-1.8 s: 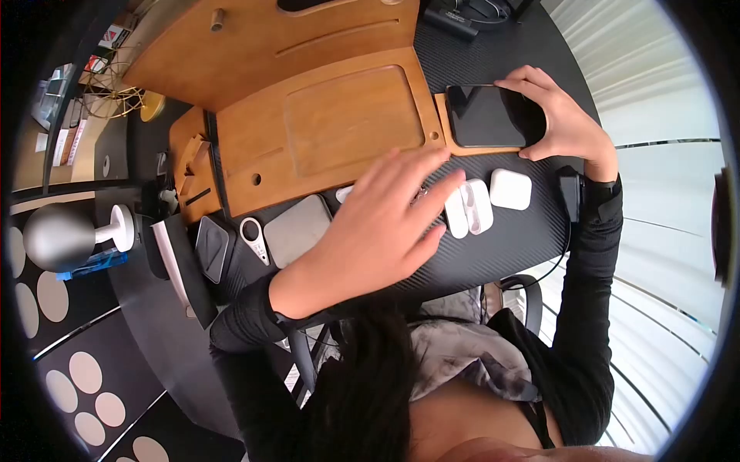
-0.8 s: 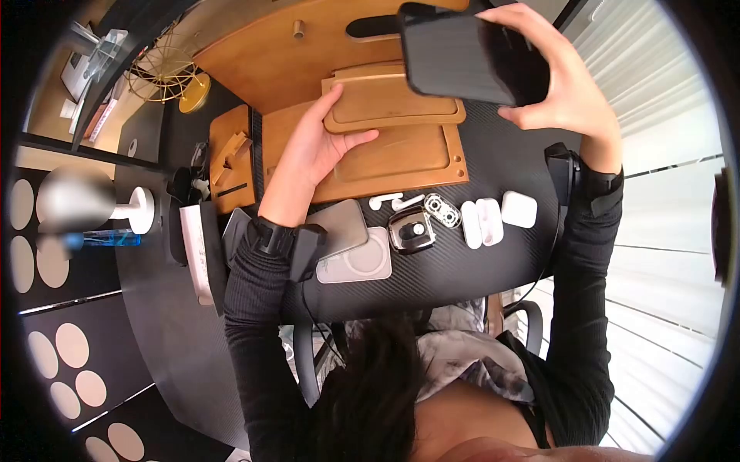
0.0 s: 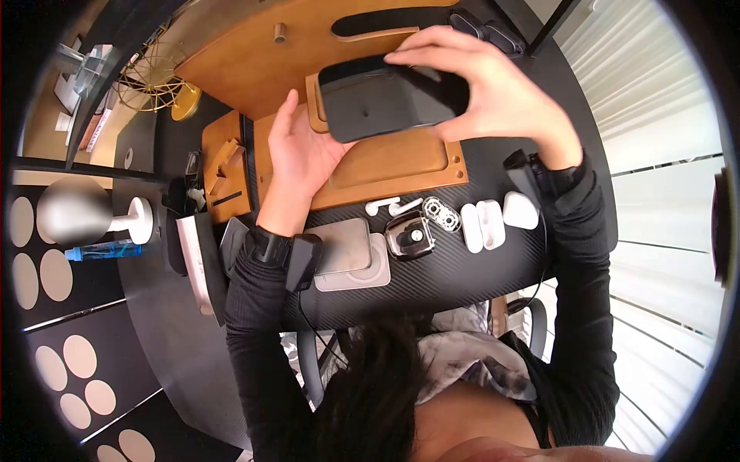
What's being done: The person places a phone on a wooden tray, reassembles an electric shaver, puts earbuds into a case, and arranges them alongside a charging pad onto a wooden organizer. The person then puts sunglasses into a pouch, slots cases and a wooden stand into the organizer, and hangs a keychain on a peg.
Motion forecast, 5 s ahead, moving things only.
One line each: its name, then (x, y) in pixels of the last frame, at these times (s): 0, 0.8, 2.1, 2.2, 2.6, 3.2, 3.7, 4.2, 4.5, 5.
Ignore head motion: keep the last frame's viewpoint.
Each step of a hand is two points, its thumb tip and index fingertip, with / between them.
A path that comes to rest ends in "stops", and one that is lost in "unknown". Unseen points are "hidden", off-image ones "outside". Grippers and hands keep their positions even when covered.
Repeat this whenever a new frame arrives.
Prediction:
small wooden tray: (317, 104) (387, 116) stops
square white earbud case: (520, 210) (520, 210) (524, 187) (516, 180) (502, 164) stops
wide white earbud case: (483, 226) (483, 226) (483, 226) (483, 226) (481, 228) (466, 205) (472, 199) (477, 196) stops
twin rotary shaver head: (441, 214) (441, 214) (441, 214) (441, 214) (441, 214) (441, 214) (441, 214) (443, 217) (443, 207) (423, 222)
left hand: (289, 88)/(342, 74) (354, 122)/(353, 90) (339, 134)/(343, 115) (328, 159)/(321, 124) (420, 301)/(439, 289) (408, 258)/(427, 225) (411, 260)/(419, 212) (408, 260)/(415, 212) (408, 260)/(411, 212) (406, 260)/(408, 219)
right hand: (440, 118)/(397, 58) (482, 71)/(485, 43) (530, 211)/(522, 175) (525, 204)/(517, 165) (504, 245)/(482, 209) (470, 248)/(451, 190) (482, 215)/(468, 185) (461, 221)/(439, 201) (444, 224)/(444, 202) (426, 241)/(426, 210)

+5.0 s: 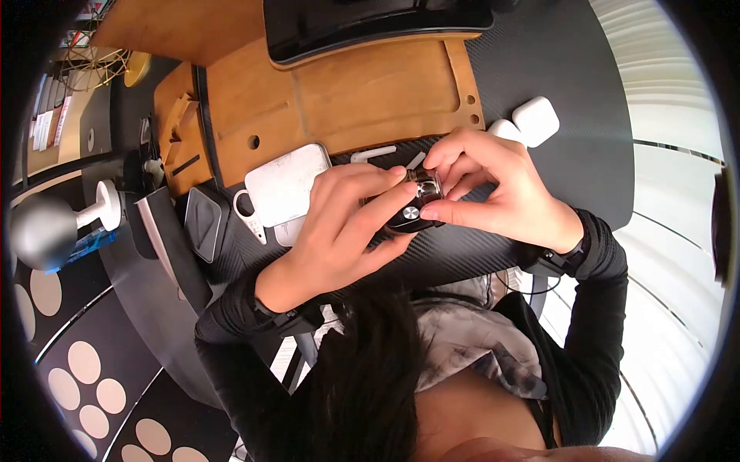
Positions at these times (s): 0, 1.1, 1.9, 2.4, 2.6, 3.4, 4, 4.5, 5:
square white earbud case: (535, 121) (535, 121) (535, 121) (537, 129) (568, 126) (411, 255) (379, 230) (383, 197) (393, 203)
electric shaver body: (410, 208) (422, 212) (538, 55) (532, 62) stops
twin rotary shaver head: (425, 185) (440, 204) (560, 65) (527, 78) stops
white earbud: (371, 154) (371, 154) (371, 154) (371, 154) (371, 154) (371, 154) hidden hidden (436, 166)
white earbud: (415, 161) (415, 161) (415, 161) (415, 161) (415, 161) (415, 161) (421, 163) (425, 164) (431, 194)
left hand: (402, 228)/(407, 184) (400, 237)/(403, 230) (386, 231)/(406, 228) (403, 258)/(427, 256) (416, 254)/(428, 238) (412, 286)/(416, 238) (384, 266)/(385, 208) (388, 226)/(374, 165) (399, 233)/(394, 174)
right hand: (429, 211)/(430, 170) (439, 227)/(416, 178) (554, 74)/(544, 39) (545, 149)/(521, 118) (537, 148)/(543, 115) (400, 213)/(390, 177) (410, 189)/(382, 170) (436, 177)/(427, 160) (442, 191)/(445, 144)

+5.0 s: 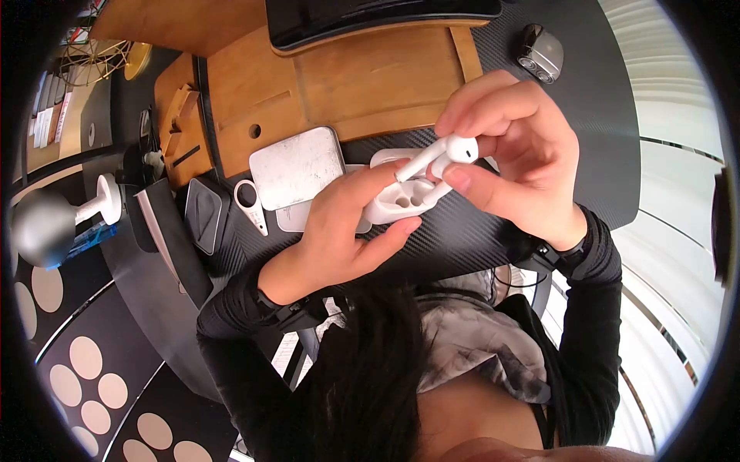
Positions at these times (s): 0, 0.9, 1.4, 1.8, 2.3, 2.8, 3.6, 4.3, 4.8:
square white earbud case: (399, 192) (395, 190) (399, 211) (397, 211) (407, 209) (406, 197) (397, 190) (313, 70) (326, 68)
wide white earbud case: (507, 141) (507, 141) (507, 141) (507, 141) (507, 141) (482, 157) (438, 98) (367, 54) (367, 54)
twin rotary shaver head: (535, 68) (535, 68) (535, 68) (535, 68) (535, 68) (535, 68) (535, 68) (535, 68) (521, 69)
white earbud: (444, 154) (446, 174) (446, 185) (420, 203) (395, 221) hidden hidden hidden hidden
white earbud: (439, 181) (414, 195) (419, 202) (423, 207) (427, 212) hidden hidden hidden hidden
left hand: (404, 225)/(400, 162) (413, 225)/(395, 179) (416, 233)/(404, 165) (417, 232)/(397, 157) (402, 223)/(392, 189) (414, 214)/(421, 175) (404, 227)/(390, 141) (311, 97)/(283, 28) (339, 92)/(306, 17)
right hand: (450, 179)/(455, 129) (424, 207)/(420, 189) (423, 221)/(407, 191) (418, 227)/(384, 198) (488, 154)/(476, 104) (508, 140)/(501, 125) (447, 131)/(431, 68) (546, 52)/(544, 19) (522, 72)/(519, 25)

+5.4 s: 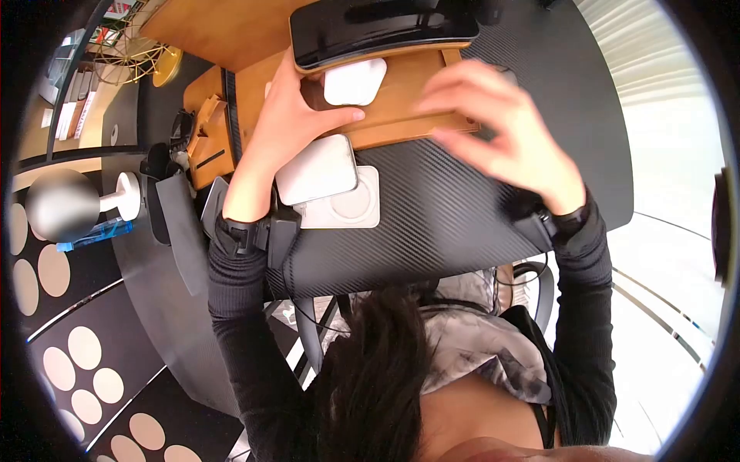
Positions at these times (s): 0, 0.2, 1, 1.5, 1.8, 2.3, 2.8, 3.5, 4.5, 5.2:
square white earbud case: (346, 87) (348, 86) (315, 79) (315, 75) (327, 79) stops
silver tin lid: (317, 170) (317, 170) (343, 170) (341, 173) (338, 173) (326, 170) (370, 154) (355, 176) (412, 80) (397, 65)
dark metal tin base: (214, 203) (214, 203) (214, 203) (214, 203) (220, 205) (229, 208) (354, 200) (345, 206) (412, 99) (397, 71)
left hand: (359, 110)/(323, 41) (348, 110)/(315, 41) (329, 99)/(287, 42) (328, 90)/(290, 45) (296, 85)/(266, 45) (235, 234)/(216, 191) (360, 210)/(332, 137) (360, 223)/(329, 141) (338, 183)/(344, 159) (339, 186)/(347, 171)
right hand: (444, 137)/(426, 107) (371, 204)/(348, 173) (379, 202)/(362, 167) (382, 202)/(365, 173) (381, 203)/(365, 173) (379, 193)/(358, 164) (429, 182)/(403, 149) (409, 208)/(370, 180) (452, 104)/(427, 73) (446, 111)/(433, 69)

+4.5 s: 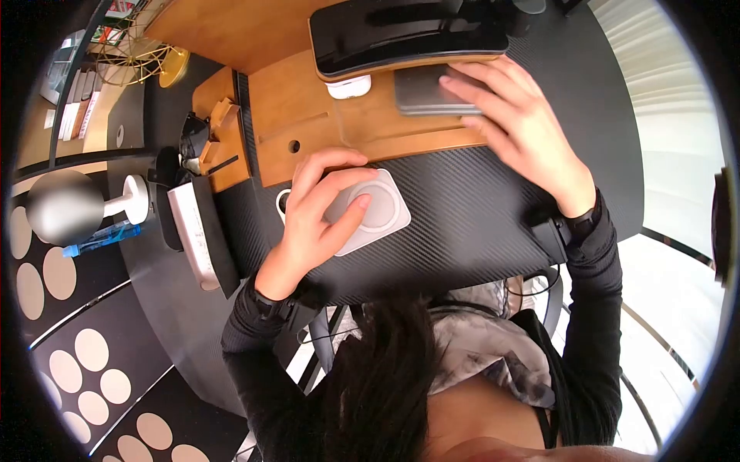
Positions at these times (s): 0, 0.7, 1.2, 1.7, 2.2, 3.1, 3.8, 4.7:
electric shaver body: hidden hidden (523, 119) (469, 116) (461, 103) (455, 93) stops
twin rotary shaver head: hidden hidden (523, 134) (469, 139) (462, 122) (459, 116) stops
silver tin lid: (437, 90) (421, 73) (421, 73) (421, 73) hidden hidden hidden hidden
dark metal tin base: (437, 111) (421, 80) (421, 80) (421, 80) hidden hidden hidden hidden
white magnetic charging pad: (368, 211) (371, 211) (362, 207) (384, 186) (387, 106) (379, 108) stops
silver teardrop ring tool: (282, 204) (282, 204) (282, 204) (282, 204) (282, 204) (356, 230) (376, 244) (371, 247)
left hand: (360, 195)/(367, 171) (361, 198)/(370, 183) (386, 251)/(412, 203) (368, 228)/(395, 177) (384, 143)/(391, 117) (353, 246)/(350, 217) (382, 239)/(385, 233) (190, 244)/(179, 215)
right hand: (477, 117)/(454, 85) (472, 125)/(461, 81) (532, 133)/(509, 93) (482, 146)/(461, 108) (474, 129)/(463, 103) (413, 220)/(393, 203) (396, 243)/(401, 231) (402, 249)/(407, 239)

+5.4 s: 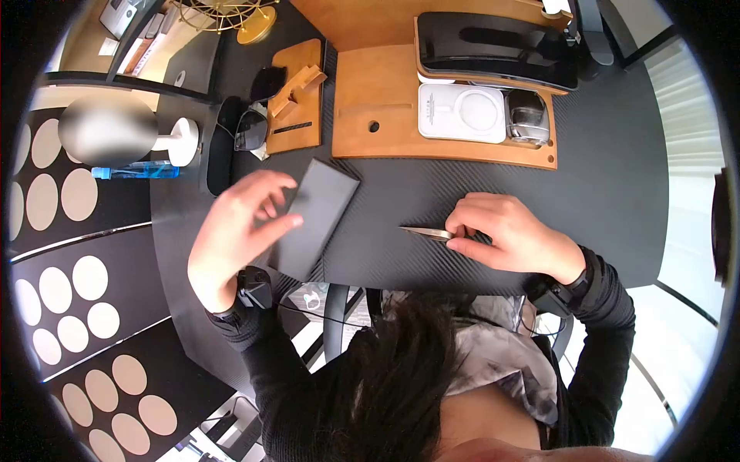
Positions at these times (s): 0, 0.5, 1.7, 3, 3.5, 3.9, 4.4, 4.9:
silver teardrop ring tool: (430, 232) (431, 231) (451, 216) (451, 216) hidden hidden hidden hidden
dark sunglasses with cloth: (260, 106) (262, 105) (306, 121) (493, 193) (464, 200) (471, 203) (413, 268) (448, 188)
black leather pouch: (223, 144) (223, 144) (223, 144) (223, 144) (223, 144) (232, 141) (427, 129) (442, 198)
left hand: (293, 222)/(286, 192) (268, 148)/(258, 116) (283, 167)/(274, 122) (184, 158)/(169, 143) (232, 161)/(214, 139) (240, 163)/(188, 124) (434, 200)/(363, 143) (450, 279)/(452, 210)
right hand: (455, 243)/(461, 233) (453, 246)/(461, 237) (467, 215)/(461, 188) (491, 221)/(509, 205) (474, 229)/(491, 213) (483, 247)/(496, 217) (433, 291)/(445, 272) (457, 237)/(468, 211)

